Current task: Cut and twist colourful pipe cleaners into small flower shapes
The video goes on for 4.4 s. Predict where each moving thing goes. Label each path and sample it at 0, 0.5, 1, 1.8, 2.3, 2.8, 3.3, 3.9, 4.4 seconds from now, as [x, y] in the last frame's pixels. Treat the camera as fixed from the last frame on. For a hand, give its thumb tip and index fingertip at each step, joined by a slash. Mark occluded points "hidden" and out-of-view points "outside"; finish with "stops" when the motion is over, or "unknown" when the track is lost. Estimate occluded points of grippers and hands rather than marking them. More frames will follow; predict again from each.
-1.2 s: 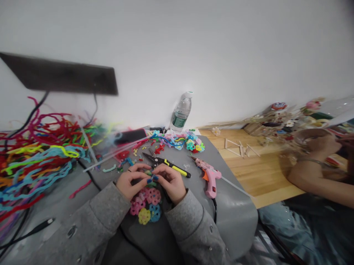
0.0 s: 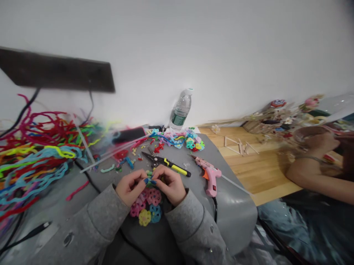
black and yellow pliers: [165, 162] [165, 162] [165, 162] [165, 162] [162, 164] [164, 165] [166, 176] [158, 181] [158, 180]
small blue pipe cleaner piece: [149, 179] [148, 178] [150, 183] [150, 180] [145, 173] [144, 171] [137, 165] [134, 166] [135, 166]
left hand: [148, 179]/[144, 187] [149, 176]/[146, 187] [148, 183]/[143, 192] [149, 179]/[146, 186] [146, 173]/[144, 174] [145, 173]/[141, 173] [137, 167]/[135, 165] stops
right hand: [153, 181]/[153, 181] [154, 179]/[153, 180] [153, 182]/[152, 181] [152, 182]/[154, 182] [163, 175]/[164, 164] [169, 182]/[169, 162] [173, 193]/[169, 173] [165, 197]/[160, 179] [162, 193]/[160, 178]

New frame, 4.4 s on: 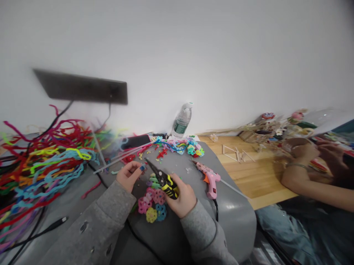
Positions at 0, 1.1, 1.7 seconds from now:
black and yellow pliers: [164, 180] [173, 164] [173, 164]
small blue pipe cleaner piece: [144, 167] [153, 173] [154, 174]
left hand: [146, 167]/[142, 169] [154, 174]/[150, 172] [155, 176]/[152, 178]
right hand: [168, 194]/[165, 180] [157, 172]/[154, 171] [158, 173]/[154, 173]

